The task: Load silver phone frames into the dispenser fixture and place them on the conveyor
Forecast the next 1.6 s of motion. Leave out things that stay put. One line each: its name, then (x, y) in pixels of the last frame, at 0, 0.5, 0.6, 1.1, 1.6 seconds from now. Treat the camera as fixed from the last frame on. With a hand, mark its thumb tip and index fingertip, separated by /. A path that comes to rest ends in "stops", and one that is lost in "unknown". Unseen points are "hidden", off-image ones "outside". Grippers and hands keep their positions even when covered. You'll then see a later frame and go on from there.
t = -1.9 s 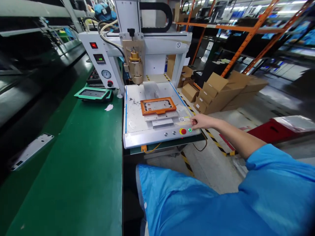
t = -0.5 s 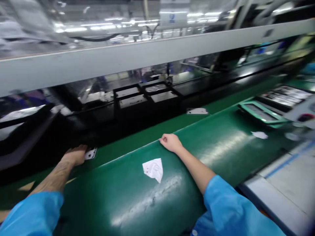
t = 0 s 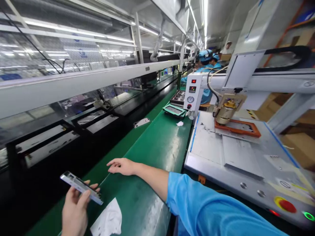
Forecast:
silver phone frame: (81, 187) (102, 183) (108, 175) (111, 171) (111, 173)
left hand: (90, 185)/(86, 182) (107, 183)/(92, 179) (114, 184)/(95, 177) (103, 191)/(102, 181) (103, 189)/(104, 180)
right hand: (105, 174)/(105, 169) (105, 190)/(99, 172) (102, 186)/(99, 174) (120, 149)/(99, 170) (120, 150)/(97, 172)

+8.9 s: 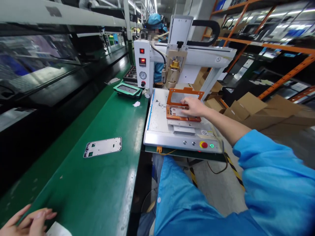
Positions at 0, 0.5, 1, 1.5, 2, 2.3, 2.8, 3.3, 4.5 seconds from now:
silver phone frame: (103, 147) (103, 147) (103, 147) (97, 150) outside outside outside outside outside
white wiping cloth: (59, 231) outside outside outside outside outside outside outside hidden
right hand: (182, 110)/(183, 103) (208, 136)/(211, 135) (196, 145)/(198, 145) (110, 151)/(101, 134) outside unknown

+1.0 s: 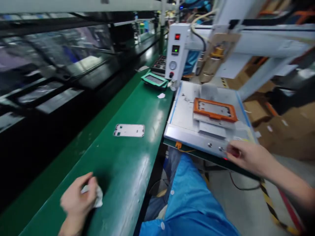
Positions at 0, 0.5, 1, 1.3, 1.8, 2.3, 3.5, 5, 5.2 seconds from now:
silver phone frame: (129, 130) (124, 132) outside outside outside outside outside outside outside
right hand: (224, 150)/(227, 151) (134, 136)/(128, 119) (68, 223)/(35, 205) unknown

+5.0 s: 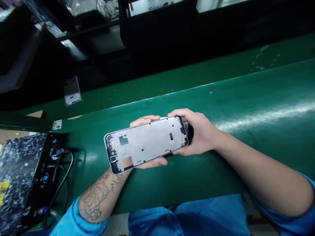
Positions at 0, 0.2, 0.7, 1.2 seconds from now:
left hand: (168, 166)/(152, 122) (168, 169)/(152, 121) (167, 167)/(151, 121) (168, 158)/(152, 120)

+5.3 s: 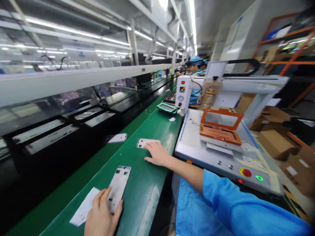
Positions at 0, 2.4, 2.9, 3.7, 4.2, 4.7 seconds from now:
silver phone frame: (148, 144) (145, 141) (145, 141) (145, 141) (135, 144) (132, 146)
silver phone frame: (117, 187) (211, 127) stops
orange hinged fixture lid: (221, 119) (218, 130) (211, 126) stops
right hand: (144, 160)/(144, 148) (228, 127)/(226, 128) (262, 180)/(262, 173) (157, 159)/(157, 142) (139, 149)/(140, 140) (140, 152)/(138, 143)

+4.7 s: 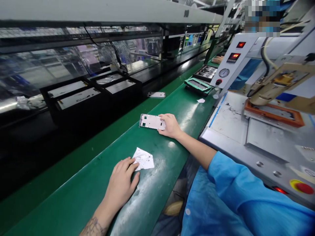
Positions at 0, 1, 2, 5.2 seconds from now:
silver phone frame: (157, 95) (157, 95) (157, 95) (144, 91)
silver phone frame: (152, 122) (134, 160) (130, 127) (144, 106)
right hand: (160, 130)/(159, 121) (145, 167)/(148, 156) (138, 131)/(135, 120) (152, 102)/(152, 93)

